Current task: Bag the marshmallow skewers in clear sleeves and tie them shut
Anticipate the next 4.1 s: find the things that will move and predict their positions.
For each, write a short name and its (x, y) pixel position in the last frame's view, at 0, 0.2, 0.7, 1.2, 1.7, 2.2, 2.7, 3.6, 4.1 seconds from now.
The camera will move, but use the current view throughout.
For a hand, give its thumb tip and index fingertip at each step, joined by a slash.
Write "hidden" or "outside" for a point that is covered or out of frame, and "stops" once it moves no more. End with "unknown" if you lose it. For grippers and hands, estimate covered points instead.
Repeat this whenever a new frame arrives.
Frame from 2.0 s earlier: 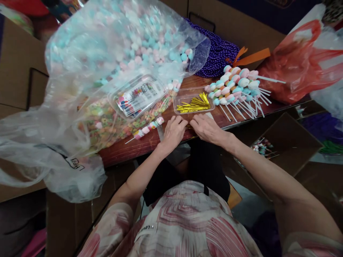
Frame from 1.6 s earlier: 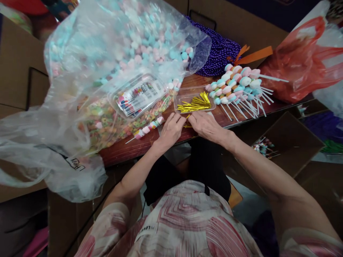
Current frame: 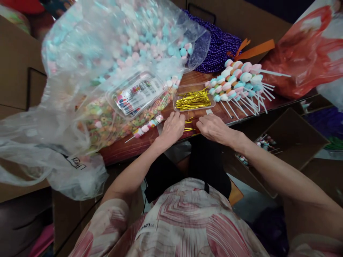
bunch of gold twist ties: (189, 126) (189, 124) (191, 127) (187, 130) (189, 129) (191, 127) (189, 127) (188, 94) hidden
left hand: (181, 122)/(182, 122) (182, 122)/(182, 123) (178, 123)/(181, 124) (184, 126)/(188, 125) (183, 128)/(185, 126) (174, 126)/(177, 126) (186, 128)/(188, 129) (177, 123)/(180, 123) (152, 132)/(150, 123)
right hand: (200, 125)/(201, 128) (201, 124)/(200, 126) (195, 97)/(191, 101) (193, 125)/(192, 128) (192, 125)/(191, 126) (199, 95)/(196, 100) (194, 125)/(194, 128) (195, 95)/(193, 98) (194, 108)/(189, 109)

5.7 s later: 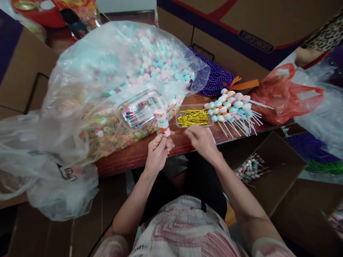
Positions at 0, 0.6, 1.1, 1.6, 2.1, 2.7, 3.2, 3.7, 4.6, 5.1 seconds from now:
sleeved marshmallow skewer: (163, 125) (175, 118) (194, 125) (192, 126) (196, 130) (193, 129) (200, 134) hidden hidden hidden
gold twist tie: hidden hidden (183, 133) (186, 141) (188, 143) (190, 149) hidden hidden hidden hidden
clear printed sleeve: hidden hidden hidden hidden hidden hidden hidden (147, 108) (142, 98) (177, 133)
left hand: (170, 135)/(174, 134) (177, 129)/(176, 133) (188, 136)/(186, 138) (186, 138)/(184, 141) (189, 139)/(188, 139) (186, 130)/(195, 140) (209, 150)/(208, 155) (141, 105)/(142, 106) (137, 96)/(141, 98) (181, 124)/(176, 127)
right hand: (186, 130)/(185, 136) (211, 108)/(208, 111) (186, 136)/(190, 141) (189, 140)/(191, 143) (188, 138)/(189, 142) (197, 142)/(193, 146) (202, 156)/(198, 165) (253, 157)/(247, 165) (210, 151)/(210, 149) (183, 142)/(178, 131)

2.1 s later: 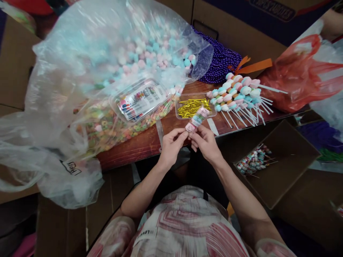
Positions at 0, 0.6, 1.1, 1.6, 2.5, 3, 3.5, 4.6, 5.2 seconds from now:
clear printed sleeve: hidden hidden hidden (145, 99) (137, 89) (176, 126) (183, 124) (195, 126) (183, 120)
left hand: (189, 131)/(188, 131) (185, 122)/(195, 132) (210, 143)/(209, 149) (139, 96)/(139, 97) (133, 86)/(136, 88) (179, 115)/(174, 119) (184, 124)/(183, 128) (193, 119)/(189, 119) (174, 114)/(174, 116)
right hand: (188, 131)/(189, 135) (197, 134)/(194, 139) (202, 150)/(198, 158) (260, 150)/(253, 157) (213, 143)/(213, 141) (183, 135)/(177, 123) (191, 127)/(189, 132) (214, 121)/(215, 136) (232, 114)/(228, 117)

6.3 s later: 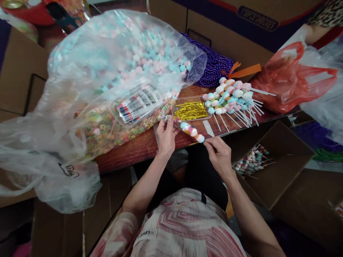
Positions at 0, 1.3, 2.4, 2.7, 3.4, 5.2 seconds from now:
clear printed sleeve: (176, 124) (177, 121) (173, 125) (169, 123) (168, 122) (179, 118)
marshmallow skewer: (192, 132) (183, 129) (172, 124) (167, 121) (168, 121) (179, 118)
left hand: (173, 116)/(172, 118) (189, 128)/(190, 130) (186, 131)/(187, 129) (176, 127)/(181, 127) (182, 135)/(185, 131) (177, 129)/(174, 132)
right hand: (206, 143)/(203, 145) (193, 141)/(190, 144) (185, 139)/(186, 147) (179, 139)/(179, 148) (181, 135)/(182, 147) (177, 131)/(180, 136)

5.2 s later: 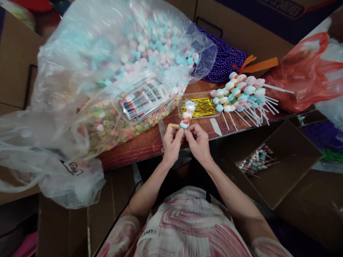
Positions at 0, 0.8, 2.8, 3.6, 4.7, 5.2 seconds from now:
clear printed sleeve: (187, 116) (195, 121) hidden hidden hidden hidden
marshmallow skewer: (187, 116) (195, 121) hidden hidden hidden hidden
gold twist tie: (176, 127) (189, 135) hidden hidden hidden hidden
clear printed sleeve: hidden hidden (148, 96) (193, 127) (188, 128) (191, 131)
left hand: (185, 128)/(180, 131) (191, 135)/(188, 134) (142, 94)/(144, 96) (192, 123)/(194, 123) (193, 129)/(189, 129) (191, 125)/(188, 127)
right hand: (184, 130)/(187, 135) (190, 133)/(191, 135) (257, 151)/(248, 158) (187, 141)/(190, 125) (197, 133)/(194, 138) (204, 132)/(206, 145)

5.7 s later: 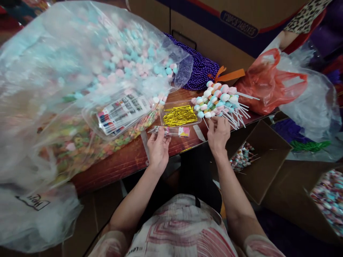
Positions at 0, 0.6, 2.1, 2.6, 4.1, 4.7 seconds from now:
clear printed sleeve: (171, 131) (167, 128) (162, 132) (160, 131) (154, 122) (159, 119)
marshmallow skewer: (211, 110) (200, 132) (177, 142) (172, 139) (151, 124) (157, 121)
gold twist tie: hidden hidden hidden hidden (170, 115) (182, 110)
left hand: (165, 126)/(162, 130) (157, 121)/(159, 127) (159, 128)/(161, 131) (167, 132)/(168, 132) (153, 135)/(154, 137) (158, 132)/(154, 133)
right hand: (209, 121)/(208, 124) (213, 142)/(210, 144) (191, 151)/(188, 153) (184, 149)/(182, 155) (172, 118)/(171, 123) (178, 109)/(180, 106)

